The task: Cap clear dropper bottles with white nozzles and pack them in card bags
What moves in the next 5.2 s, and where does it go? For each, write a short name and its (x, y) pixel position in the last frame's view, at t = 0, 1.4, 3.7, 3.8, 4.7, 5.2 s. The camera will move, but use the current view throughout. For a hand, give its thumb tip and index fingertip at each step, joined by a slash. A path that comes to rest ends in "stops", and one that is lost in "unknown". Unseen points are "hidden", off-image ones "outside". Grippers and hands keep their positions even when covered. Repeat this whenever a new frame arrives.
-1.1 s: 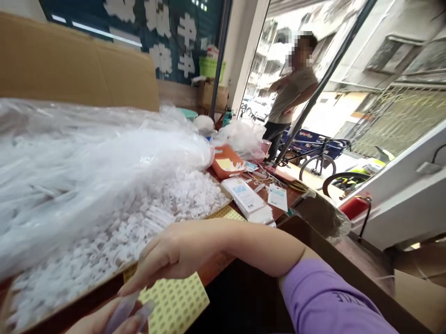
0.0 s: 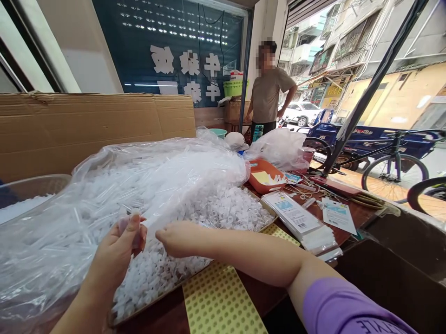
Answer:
bunch of clear dropper bottles: (130, 227) (189, 206) hidden (211, 209) (211, 213) (208, 213)
left hand: (147, 212)/(143, 222) (203, 212)/(196, 220) unknown
right hand: (168, 245)/(162, 246) (209, 201)/(204, 203) unknown

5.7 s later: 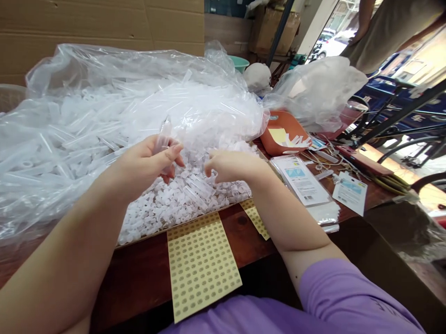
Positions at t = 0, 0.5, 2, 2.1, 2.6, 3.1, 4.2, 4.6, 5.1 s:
bunch of clear dropper bottles: (164, 138) (171, 158) (183, 157) (178, 153) (179, 152) (182, 153) (298, 227) (353, 250) (359, 248)
clear bag with printed card: (300, 180) (300, 180) (300, 180) (300, 180) (300, 180) (300, 180) (300, 180) (310, 173) (327, 246)
left hand: (186, 148)/(180, 161) (188, 152)/(189, 157) (195, 172)/(194, 179) (195, 169)/(194, 177) (197, 167)/(193, 177) (200, 168)/(194, 179) (291, 233)/(290, 208) (302, 202)/(315, 197) (296, 276)/(344, 285)
right hand: (220, 179)/(211, 179) (209, 172)/(209, 174) (200, 151)/(212, 163) (199, 154)/(206, 159) (196, 153)/(208, 159) (195, 156)/(207, 162) (295, 249)/(274, 242) (344, 258)/(323, 253) (358, 262)/(326, 252)

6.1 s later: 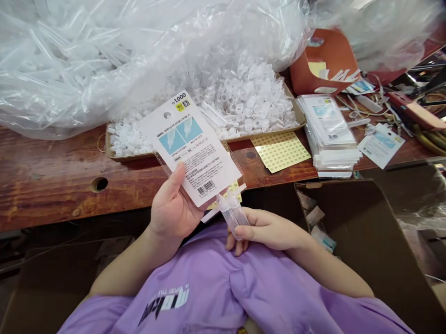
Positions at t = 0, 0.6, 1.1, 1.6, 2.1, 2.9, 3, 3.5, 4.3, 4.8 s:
bunch of clear dropper bottles: (233, 212) (226, 203) hidden hidden hidden hidden hidden hidden hidden hidden
clear bag with printed card: (191, 151) (191, 161) (191, 160) (173, 144) (176, 147) (148, 153) (145, 154) (206, 173) (242, 192) (239, 191)
white adhesive liner strip: (217, 208) (213, 220) (221, 218) (214, 201) (206, 207) (192, 217) (190, 218) (230, 232) (263, 247) (255, 245)
left hand: (184, 164)/(198, 147) (196, 174)/(208, 164) (203, 171)/(209, 159) (198, 163)/(188, 143) unknown
right hand: (232, 232)/(233, 237) (241, 231)/(235, 181) (220, 184)/(220, 170) (210, 169)/(204, 145) (211, 171)/(210, 148) (230, 191)/(228, 174) (217, 200)/(219, 166) (228, 185)/(221, 165) (262, 209)/(252, 181) (256, 223)/(248, 195)

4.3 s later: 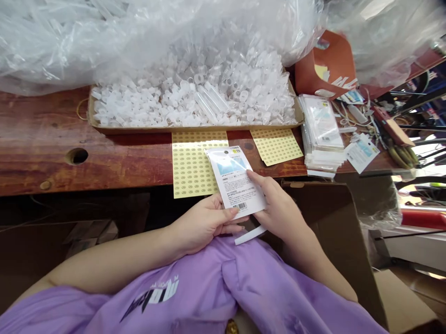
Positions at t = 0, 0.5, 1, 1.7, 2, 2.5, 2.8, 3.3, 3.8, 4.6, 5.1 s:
clear bag with printed card: (236, 181) (233, 179) (229, 177) (230, 171) (228, 171) (227, 169) (229, 169) (227, 168) (225, 169) (229, 170) (232, 175)
white adhesive liner strip: (251, 235) (242, 233) (236, 232) (235, 225) (234, 224) (231, 228) (235, 227) (259, 216) (322, 135) hidden hidden
left hand: (244, 209)/(246, 195) (232, 206)/(239, 202) (233, 208)/(237, 204) (230, 203)/(237, 200) (230, 200)/(238, 196) (230, 201)/(240, 197) (232, 200)/(242, 197) (228, 201)/(237, 198) (222, 203)/(231, 199) (230, 203)/(234, 202) (230, 206)/(235, 199)
right hand: (252, 199)/(246, 171) (246, 212)/(241, 185) (238, 214)/(235, 184) (237, 206)/(240, 177) (242, 218)/(235, 212) (233, 228)/(235, 229) (238, 228)/(233, 223) (269, 222)/(270, 225) (342, 132)/(353, 135) (378, 56)/(346, 82) (319, 124)/(321, 122)

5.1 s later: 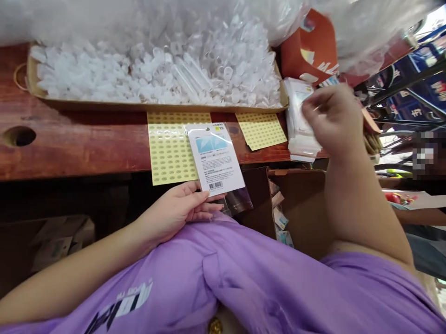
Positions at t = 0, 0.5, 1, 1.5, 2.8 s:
left hand: (213, 192)/(219, 184) (213, 192)/(221, 189) (214, 201)/(222, 202) (215, 203)/(218, 207) (216, 193)/(216, 195)
right hand: (302, 106)/(303, 105) (217, 217)/(215, 212) (210, 189)/(214, 194) (211, 186)/(214, 192) (246, 188)/(245, 180)

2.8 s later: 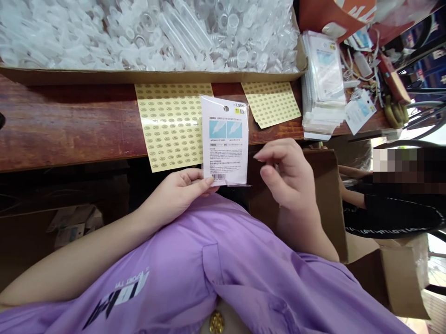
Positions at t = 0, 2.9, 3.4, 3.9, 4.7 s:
right hand: (256, 172)/(254, 163) (190, 37)/(186, 54) (161, 19)/(163, 19) (164, 52)/(153, 35) outside

